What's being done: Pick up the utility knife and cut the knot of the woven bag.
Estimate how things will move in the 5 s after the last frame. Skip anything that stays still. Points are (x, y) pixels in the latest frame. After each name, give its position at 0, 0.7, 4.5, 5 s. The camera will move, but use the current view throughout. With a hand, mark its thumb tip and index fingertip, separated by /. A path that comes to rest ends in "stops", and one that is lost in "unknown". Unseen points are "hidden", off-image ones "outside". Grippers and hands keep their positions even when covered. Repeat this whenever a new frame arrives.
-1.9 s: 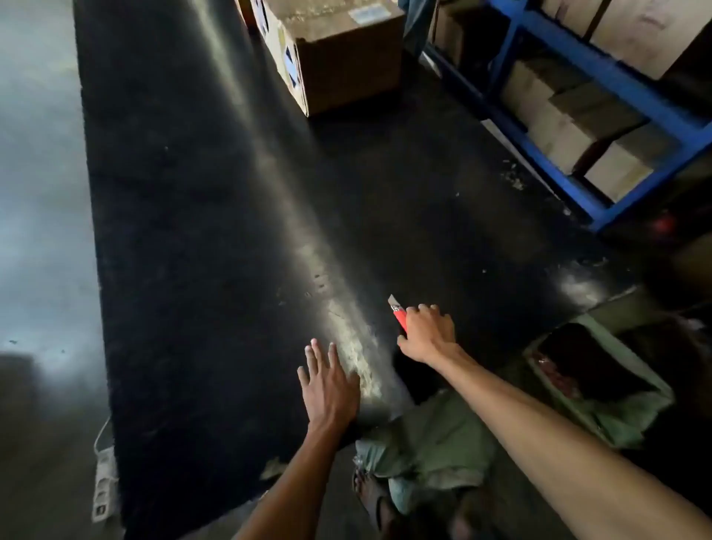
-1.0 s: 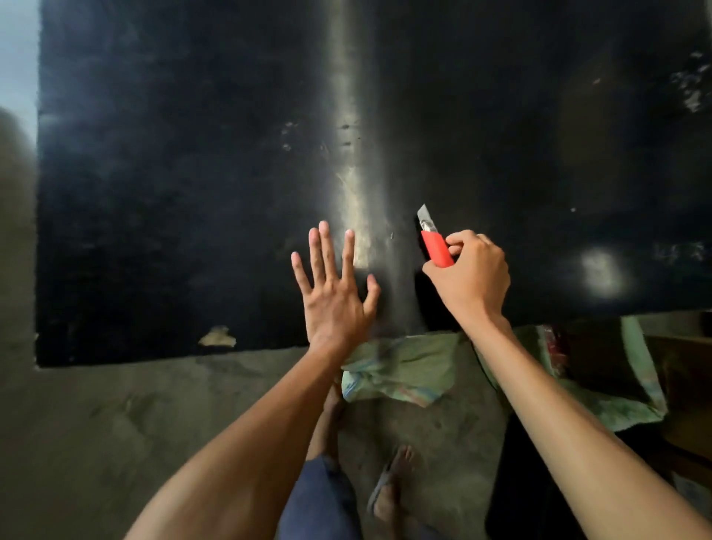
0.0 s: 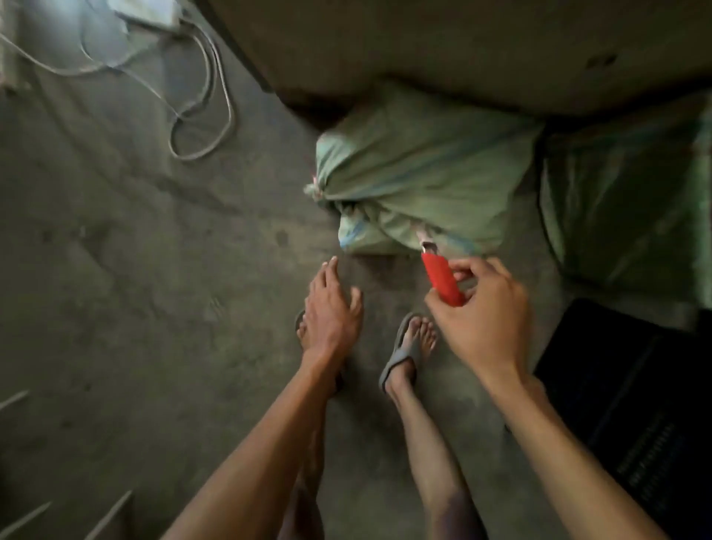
red utility knife: (441, 273) (373, 202) hidden hidden
green striped woven bag with red tie: (423, 173) (396, 156) hidden hidden
left hand: (355, 289)/(332, 258) (330, 200)/(320, 197) unknown
right hand: (434, 289)/(444, 268) (368, 211)/(372, 193) unknown

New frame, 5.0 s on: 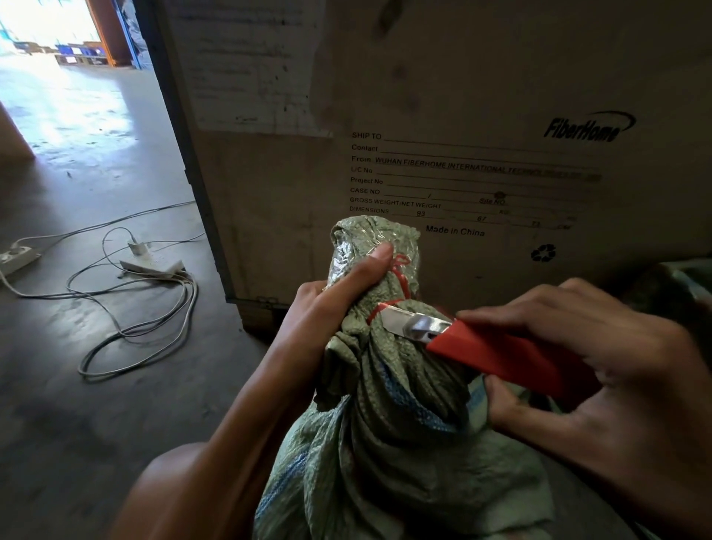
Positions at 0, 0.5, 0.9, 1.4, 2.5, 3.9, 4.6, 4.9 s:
red utility knife: hidden hidden (449, 331) (443, 331) (537, 254) (438, 288) (435, 337) (484, 270)
green striped woven bag with red tie: hidden hidden (396, 408) (394, 400) (435, 415) (393, 372) (370, 373) (398, 379)

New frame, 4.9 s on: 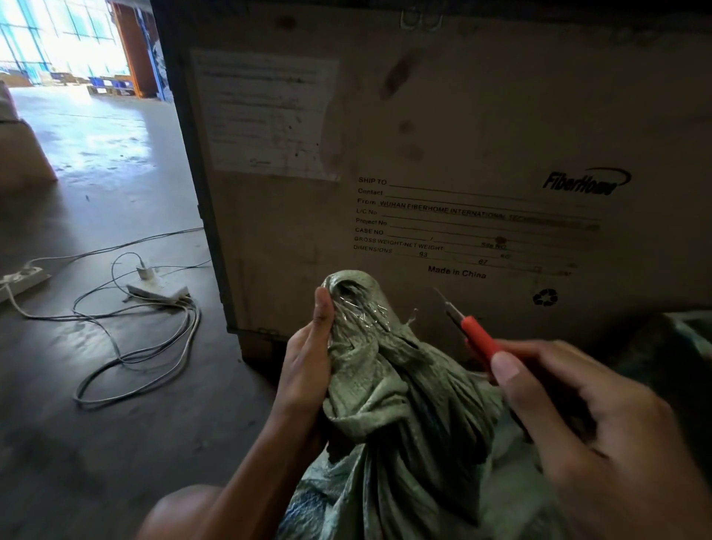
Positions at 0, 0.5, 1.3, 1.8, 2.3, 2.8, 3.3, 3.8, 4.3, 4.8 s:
red utility knife: (479, 337) (528, 346) (565, 324) (468, 375) (453, 368) (434, 385) (423, 430) (472, 362) (487, 374) (501, 363)
green striped woven bag with red tie: (395, 434) (439, 458) (465, 462) (415, 457) (395, 445) (388, 444) (360, 449) (406, 468) (414, 486) (420, 475)
left hand: (328, 289)/(380, 321) (446, 366)/(449, 374) (441, 370)/(442, 360) (364, 317)/(413, 338) (359, 295)/(374, 328) (343, 311)/(361, 320) (289, 291)/(296, 306) (347, 299)/(364, 318) (389, 320)/(421, 388) (358, 313)/(376, 334)
right hand: (499, 358)/(466, 365) (485, 366)/(491, 341) (547, 331)/(543, 327) (443, 382)/(434, 370) (432, 377)/(424, 369) (410, 393)/(424, 387) (407, 441)/(419, 423) (430, 387)/(457, 339) (449, 396)/(458, 388) (478, 370)/(474, 361)

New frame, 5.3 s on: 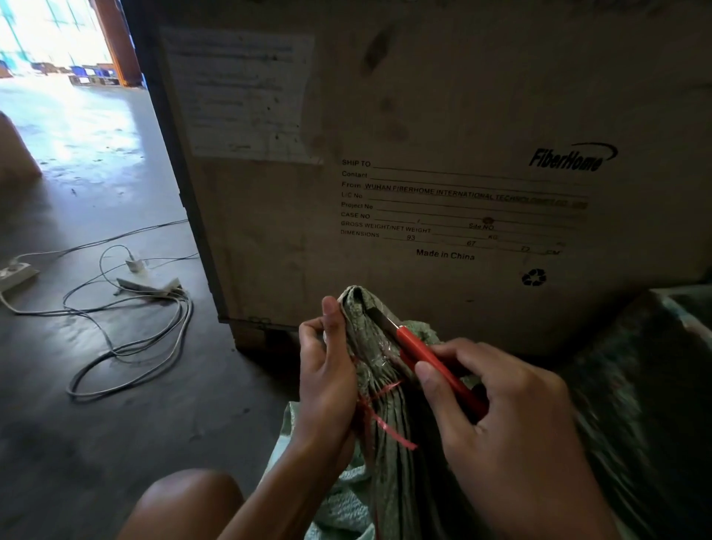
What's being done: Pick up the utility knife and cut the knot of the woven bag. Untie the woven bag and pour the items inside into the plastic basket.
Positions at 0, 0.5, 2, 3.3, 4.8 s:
red utility knife: (427, 359) (415, 373) (494, 328) outside outside
green striped woven bag with red tie: (376, 445) (367, 453) (392, 459) (378, 531) (430, 422)
left hand: (336, 302)/(353, 313) (324, 303)/(333, 315) (366, 298)/(387, 323) (447, 453)/(407, 406) (349, 333)/(372, 366)
right hand: (414, 367)/(408, 360) (398, 376)/(413, 392) (449, 379)/(452, 337) outside (526, 374)/(511, 361)

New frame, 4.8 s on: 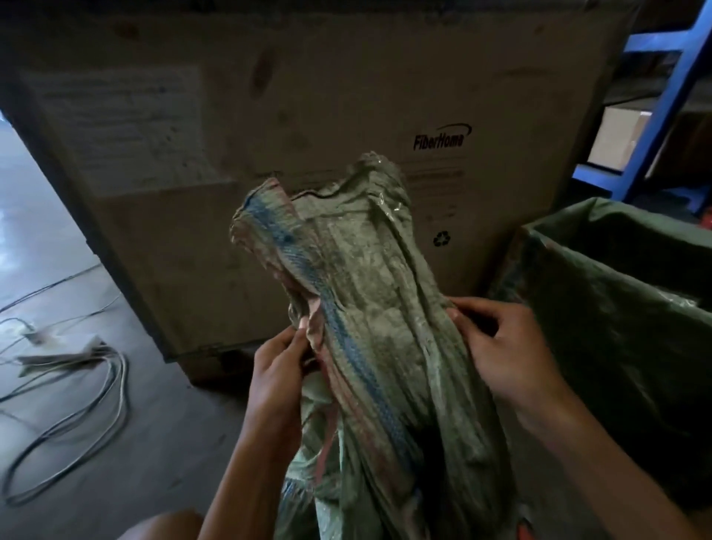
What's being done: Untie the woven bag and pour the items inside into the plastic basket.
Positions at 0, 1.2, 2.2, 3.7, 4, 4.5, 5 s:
green striped woven bag with red tie: (389, 367) (414, 399) (394, 401) hidden hidden hidden outside
left hand: (307, 322)/(333, 342) (316, 329)/(310, 303) (316, 321)/(328, 320) unknown
right hand: (445, 307)/(434, 302) (514, 303)/(508, 293) (443, 319)/(461, 321) unknown

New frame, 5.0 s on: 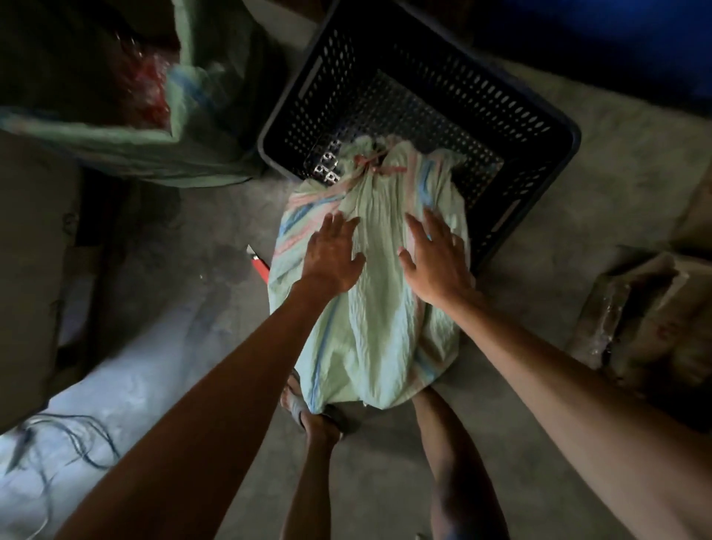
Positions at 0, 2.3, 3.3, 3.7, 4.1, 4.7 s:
green striped woven bag with red tie: (367, 278) (362, 331) (354, 476) outside (394, 368) hidden
left hand: (360, 251)/(351, 213) (254, 384)/(264, 384) unknown
right hand: (401, 248)/(412, 215) (446, 369)/(445, 360) (682, 390)/(586, 417) outside/(585, 518) outside unknown

